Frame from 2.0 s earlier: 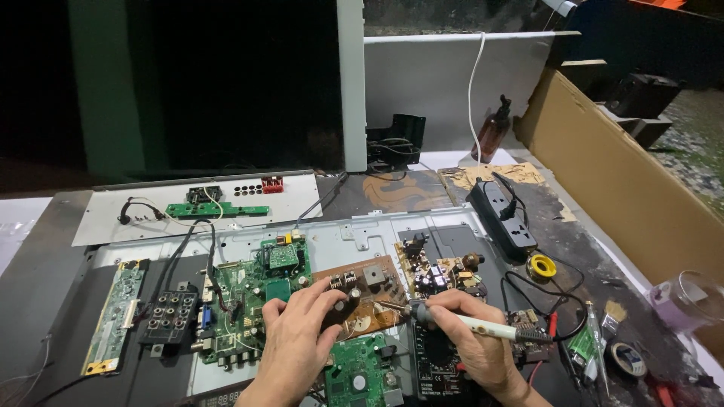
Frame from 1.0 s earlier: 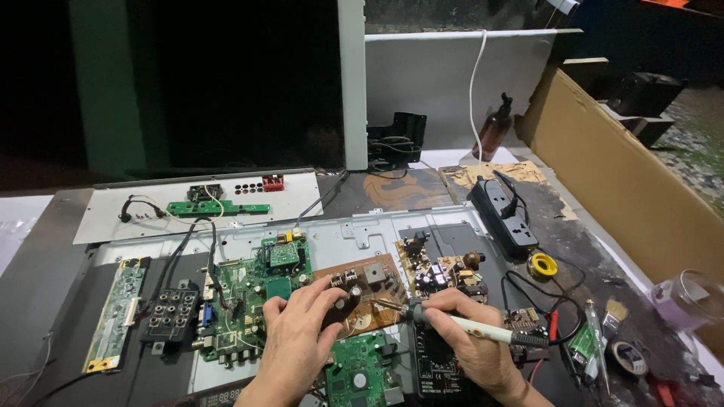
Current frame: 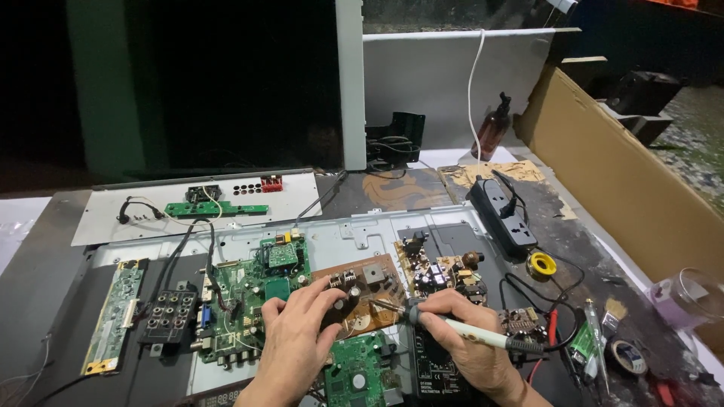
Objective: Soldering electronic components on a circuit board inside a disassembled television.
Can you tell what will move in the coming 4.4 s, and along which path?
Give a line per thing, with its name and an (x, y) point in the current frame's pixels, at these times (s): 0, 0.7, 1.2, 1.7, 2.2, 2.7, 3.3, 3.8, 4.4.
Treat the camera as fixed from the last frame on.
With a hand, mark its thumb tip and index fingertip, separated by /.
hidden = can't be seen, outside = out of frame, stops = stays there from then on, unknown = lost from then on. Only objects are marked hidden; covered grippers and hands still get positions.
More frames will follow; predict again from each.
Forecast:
white and grey soldering iron: (454, 327) (453, 326) (459, 324) (458, 325) (457, 327) (473, 318) (464, 331) (449, 353) (452, 349)
right hand: (426, 316)/(419, 311) (426, 315)/(420, 311) (431, 315)/(424, 308) (431, 314)/(423, 308) (428, 317)/(422, 312) (438, 310)/(439, 305) (431, 321)/(431, 314) (416, 332)/(420, 325) (416, 335)/(418, 321)

